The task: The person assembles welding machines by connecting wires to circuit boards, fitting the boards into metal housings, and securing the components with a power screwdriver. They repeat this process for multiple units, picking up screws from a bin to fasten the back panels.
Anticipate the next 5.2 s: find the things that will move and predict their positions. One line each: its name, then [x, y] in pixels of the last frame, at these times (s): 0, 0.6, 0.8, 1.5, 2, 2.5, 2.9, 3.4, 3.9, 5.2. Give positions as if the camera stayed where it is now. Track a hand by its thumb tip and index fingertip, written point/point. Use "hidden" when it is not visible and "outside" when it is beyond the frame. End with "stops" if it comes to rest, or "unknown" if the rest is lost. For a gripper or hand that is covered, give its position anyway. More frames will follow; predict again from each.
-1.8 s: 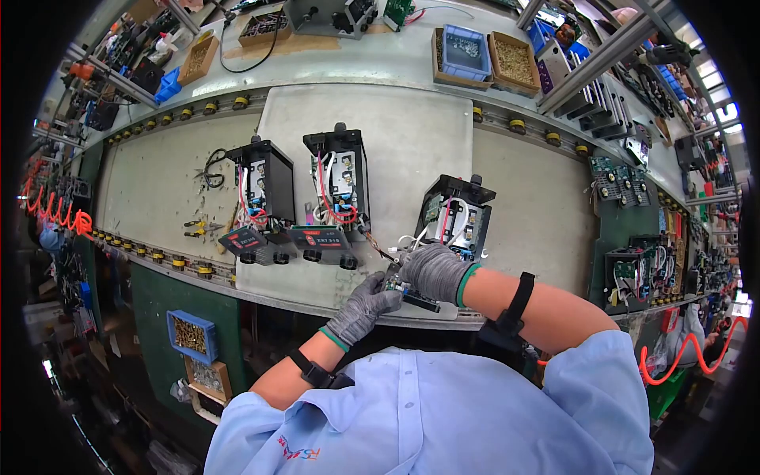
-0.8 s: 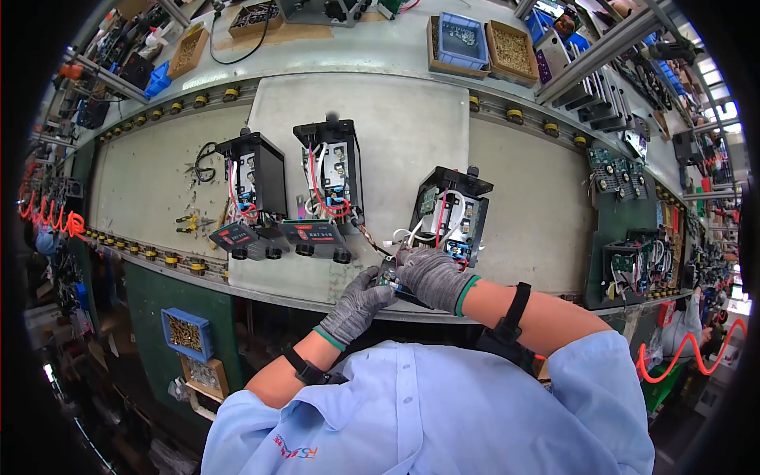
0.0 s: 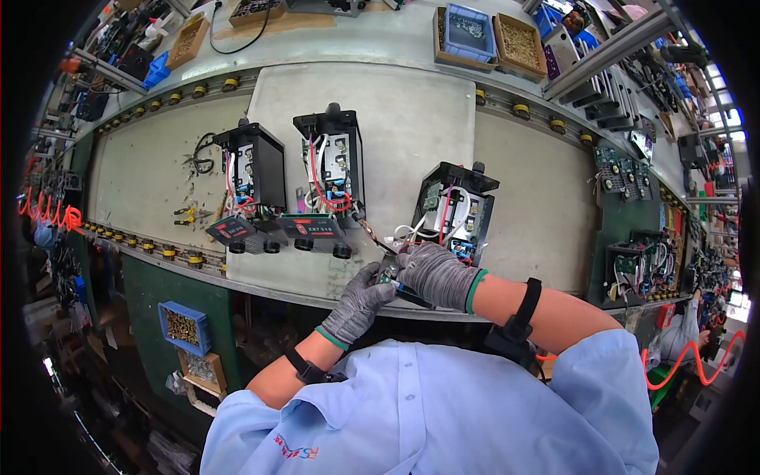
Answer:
left hand: [391, 287]/[387, 265] [394, 274]/[384, 263] [393, 274]/[388, 266] [390, 273]/[389, 265] [389, 273]/[387, 264] [390, 276]/[387, 264] [391, 277]/[386, 264] [394, 273]/[392, 265] [376, 275]/[383, 283] [454, 262]/[443, 253]
right hand: [413, 278]/[407, 270] [469, 287]/[474, 282] [446, 295]/[452, 293] [459, 286]/[451, 290] [446, 281]/[441, 287] [442, 282]/[438, 287] [439, 286]/[441, 293] [437, 305]/[444, 288] [432, 306]/[426, 283] [436, 294]/[437, 282]

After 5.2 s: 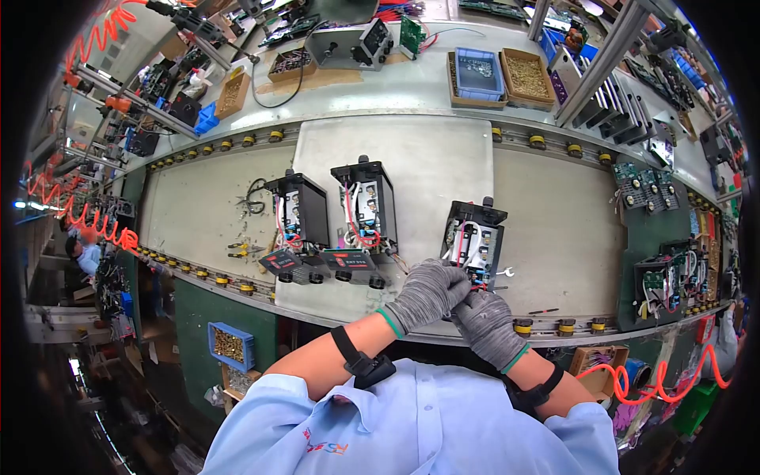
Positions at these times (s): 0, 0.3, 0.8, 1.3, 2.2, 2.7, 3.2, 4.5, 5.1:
black open welding machine with front panel: [473, 249] [466, 254] [435, 245] stops
left hand: [465, 285]/[458, 279] [356, 280]/[352, 281] [340, 258]/[347, 265] [338, 272]/[347, 266] [332, 283]/[340, 269] [332, 293]/[336, 265] [329, 294]/[335, 267] [332, 285]/[343, 271] [332, 283]/[343, 277]
right hand: [454, 315]/[453, 305] [448, 320]/[449, 308] [410, 282]/[406, 281] [365, 266]/[367, 268] [343, 270]/[342, 266] [346, 273]/[348, 269] [347, 273]/[342, 276] [373, 289]/[375, 285] [389, 283]/[394, 288]

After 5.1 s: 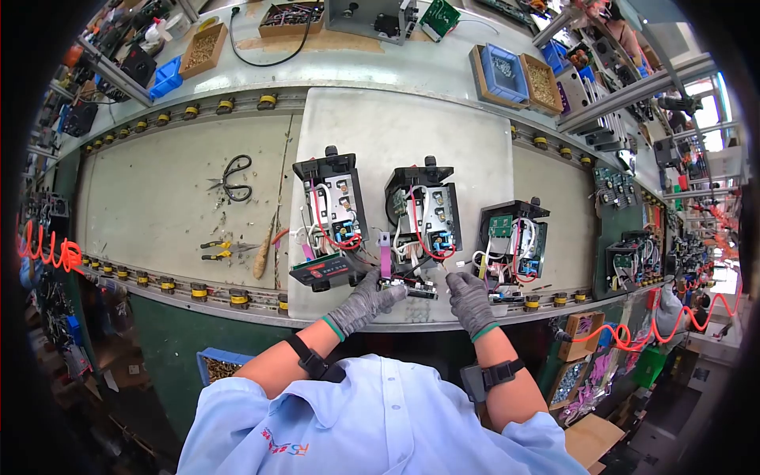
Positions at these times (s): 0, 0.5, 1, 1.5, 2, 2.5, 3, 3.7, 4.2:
right hand: [448, 278]/[448, 283] [471, 248]/[467, 255] [450, 265]/[447, 271] [445, 271]/[445, 278] [434, 273]/[434, 288] [436, 274]/[434, 279] [437, 275]/[433, 281] [437, 278]/[434, 282] [436, 302]/[442, 281]

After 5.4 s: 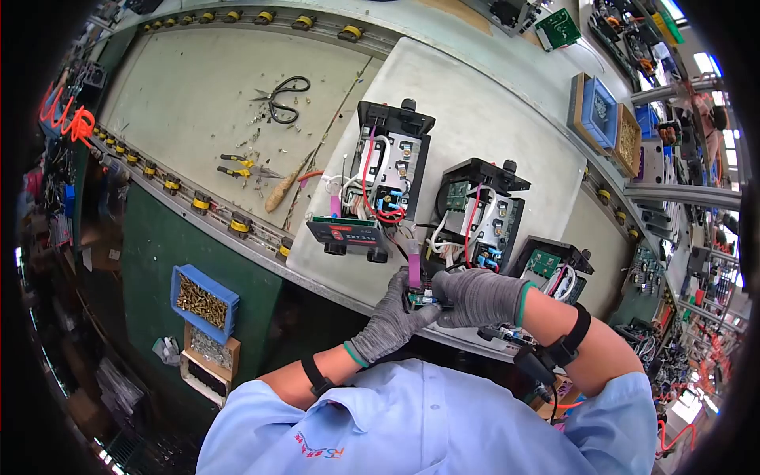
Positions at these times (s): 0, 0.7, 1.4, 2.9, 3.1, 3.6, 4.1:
black open welding machine with front panel: [475, 228] [477, 233] [490, 236] [493, 230] stops
left hand: [438, 309]/[422, 272] [452, 306]/[437, 281] [485, 306]/[464, 279] [367, 241]/[365, 225] [387, 233]/[369, 229] [384, 216]/[371, 215] [333, 216]/[347, 233]
right hand: [443, 321]/[442, 295] [495, 293]/[496, 277] [529, 233]/[533, 233] [395, 236]/[385, 213] [379, 236]/[383, 199] [385, 231]/[388, 221] [393, 232]/[390, 220]

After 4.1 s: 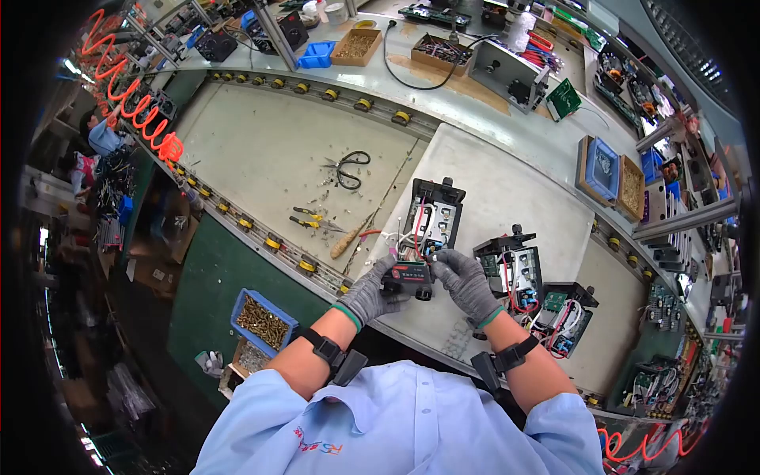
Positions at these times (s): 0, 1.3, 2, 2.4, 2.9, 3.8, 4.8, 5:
left hand: [394, 257]/[400, 273] [392, 294]/[388, 273] [390, 294]/[386, 272] [392, 294]/[389, 271] [390, 295]/[389, 272] [391, 294]/[389, 272] [392, 285]/[392, 273] [390, 287]/[393, 277]
right hand: [435, 268]/[433, 261] [404, 282]/[404, 279] [406, 279]/[406, 274] [402, 286]/[402, 279] [403, 282]/[403, 280] [409, 284]/[408, 279] [429, 319]/[430, 314] [426, 296]/[432, 294]

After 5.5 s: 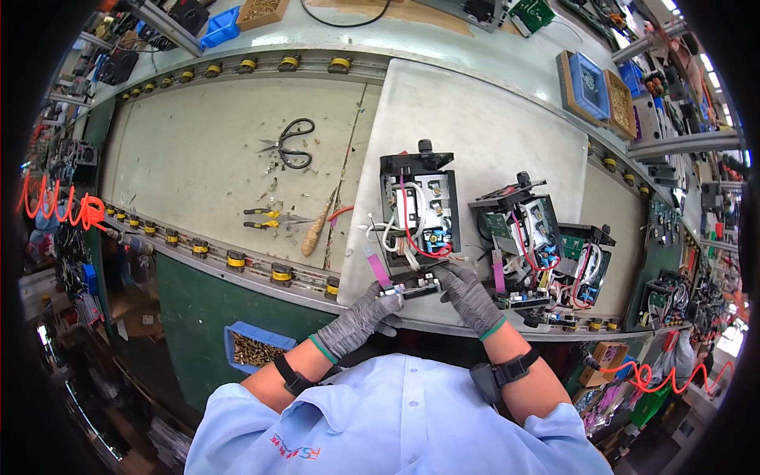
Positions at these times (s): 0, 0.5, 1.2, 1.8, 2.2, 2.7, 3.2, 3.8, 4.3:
left hand: [399, 295]/[397, 289] [383, 291]/[378, 278] [389, 289]/[382, 266] stops
right hand: [436, 272]/[429, 271] [442, 269]/[449, 260] [442, 278]/[442, 284] [427, 272]/[425, 271] [429, 278]/[426, 273] [433, 303]/[428, 275] [433, 282]/[431, 283] [431, 274]/[430, 278] [434, 283]/[434, 278]

